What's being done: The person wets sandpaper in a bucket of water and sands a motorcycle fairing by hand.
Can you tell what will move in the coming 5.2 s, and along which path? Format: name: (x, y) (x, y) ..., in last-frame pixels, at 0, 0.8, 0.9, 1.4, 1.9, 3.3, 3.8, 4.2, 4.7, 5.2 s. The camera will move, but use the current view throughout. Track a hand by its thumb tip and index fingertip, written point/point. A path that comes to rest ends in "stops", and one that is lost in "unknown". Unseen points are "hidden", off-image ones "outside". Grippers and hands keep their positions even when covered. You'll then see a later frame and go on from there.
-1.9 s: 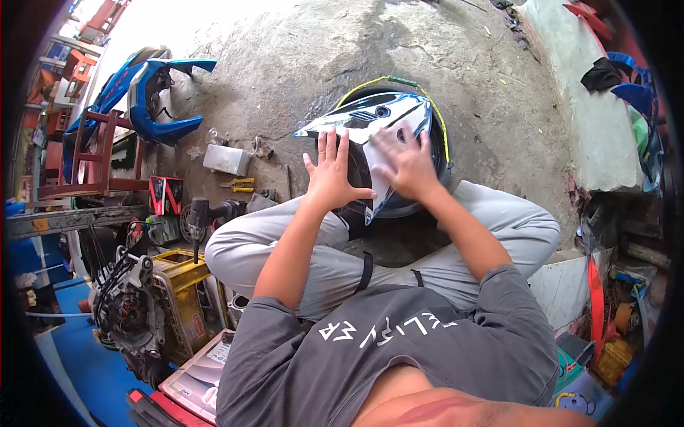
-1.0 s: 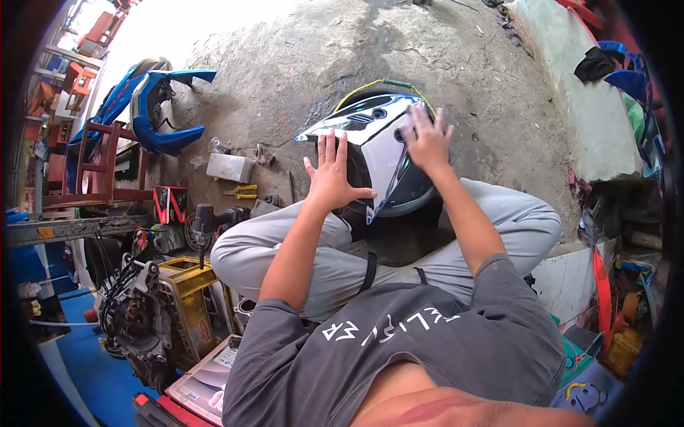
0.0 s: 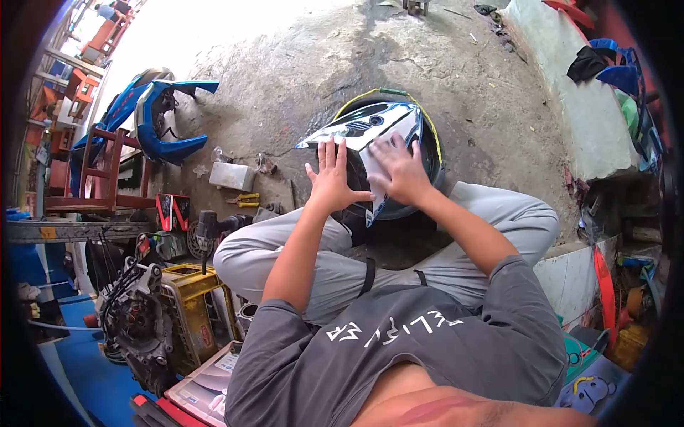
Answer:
white and blue motorcycle fairing: (371, 136) (379, 137) (378, 135) (390, 134) (376, 147) (382, 166) stops
small dark piece of sandpaper: hidden hidden hidden (427, 103) (443, 124) (396, 126) hidden hidden hidden (397, 146)
left hand: (371, 200)/(339, 138) (338, 174)/(358, 130) (333, 172)/(366, 129) (352, 150)/(386, 141) (349, 139)/(374, 138) (368, 151)/(360, 150) (365, 150)/(362, 150) (381, 157)/(359, 153) (380, 155)/(365, 151) (379, 155)/(365, 148)
right hand: (370, 177)/(372, 146) (421, 136)/(420, 135) (433, 128)/(431, 126) (429, 100)/(425, 99) (443, 117)/(439, 115) (401, 125)/(396, 126) (407, 157)/(401, 154) (410, 159)/(405, 157) (404, 156)/(400, 154) (398, 150)/(396, 152)

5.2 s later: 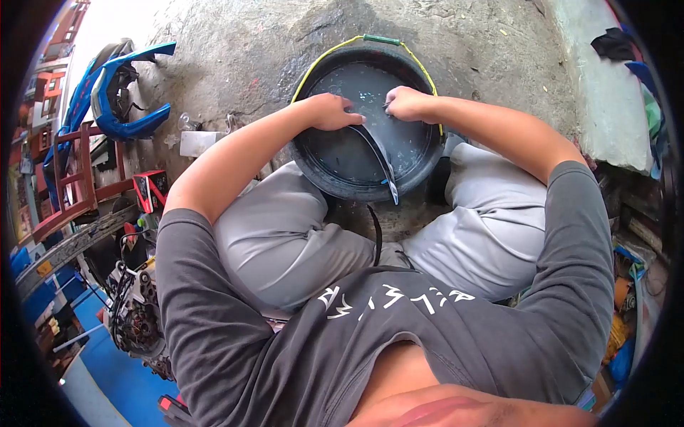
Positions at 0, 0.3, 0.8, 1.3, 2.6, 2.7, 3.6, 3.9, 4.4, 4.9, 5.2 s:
white and blue motorcycle fairing: (372, 137) (373, 137) (372, 138) (373, 137) (364, 145) (358, 145) (365, 99) stops
small dark piece of sandpaper: (387, 106) hidden hidden hidden (423, 79) (424, 74) (426, 57) (413, 62) (406, 52) (373, 82) (370, 85)
left hand: (364, 121)/(347, 107) (365, 122)/(350, 105) (365, 122)/(350, 105) (363, 123)/(350, 105) (323, 175)/(347, 112) (311, 179)/(344, 112) (310, 134)/(346, 83) (346, 123)/(345, 75) (346, 118)/(351, 66) (351, 128)/(357, 74) (352, 127)/(357, 75)
right hand: (388, 112)/(386, 112) (392, 102)/(392, 102) (391, 103)/(390, 104) (383, 105)/(382, 110) (412, 77)/(411, 74) (414, 73)/(416, 71) (423, 60)/(418, 51) (410, 65)/(403, 56) (406, 59)/(392, 43) (375, 87)/(365, 78) (383, 85)/(376, 79)

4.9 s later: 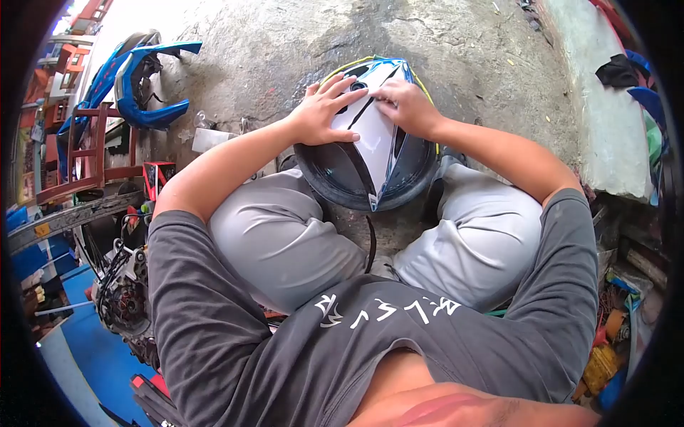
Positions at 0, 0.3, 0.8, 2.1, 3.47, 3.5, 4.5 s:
small dark piece of sandpaper: (377, 98) (375, 100) (370, 104) hidden (376, 110) (375, 112) (379, 99)
right hand: (379, 103)/(371, 94) (387, 102)/(380, 96) (381, 116)/(371, 106) (401, 103)/(381, 91) (399, 119)/(382, 115) (398, 122)/(379, 119) (398, 120)/(385, 116)

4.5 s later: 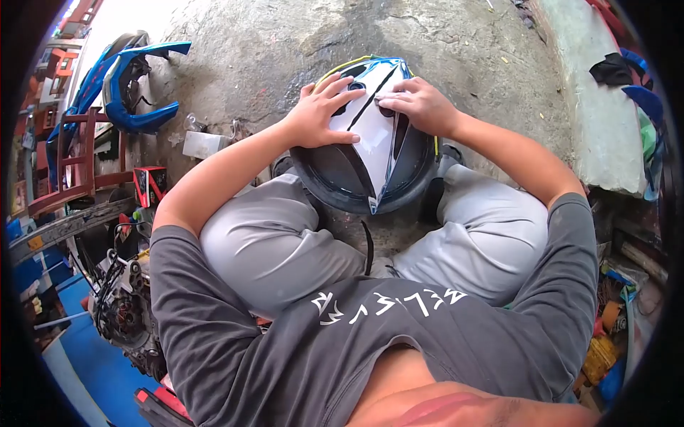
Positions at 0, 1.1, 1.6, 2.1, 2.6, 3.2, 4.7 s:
small dark piece of sandpaper: (378, 100) (378, 99) (372, 117) (374, 101) (374, 115) hidden hidden
right hand: (398, 122)/(385, 118) (397, 114)/(383, 108) (395, 124)/(377, 121) (395, 121)/(377, 109) (395, 149)/(377, 116) (387, 147)/(375, 107) (381, 108)/(396, 76)

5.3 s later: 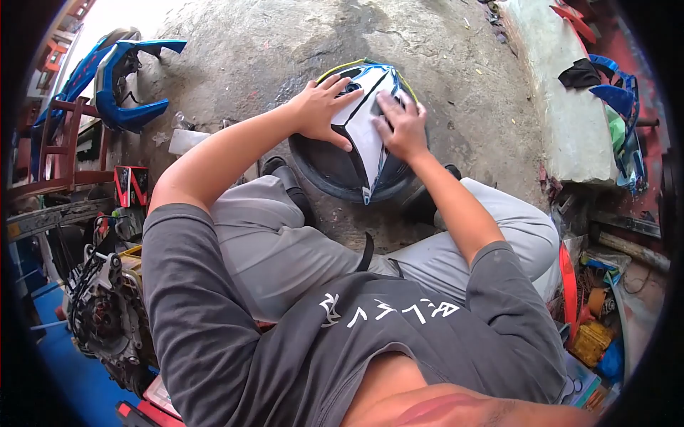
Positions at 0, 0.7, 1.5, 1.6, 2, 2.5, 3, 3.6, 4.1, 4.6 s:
right hand: (375, 119)/(385, 94) (379, 97)/(392, 81) (370, 111)/(384, 92) (372, 106)/(389, 87) (370, 109)/(382, 88) (372, 106)/(382, 88) (375, 105)/(383, 93) (374, 112)/(380, 99) (373, 112)/(377, 99) (372, 114)/(376, 104)

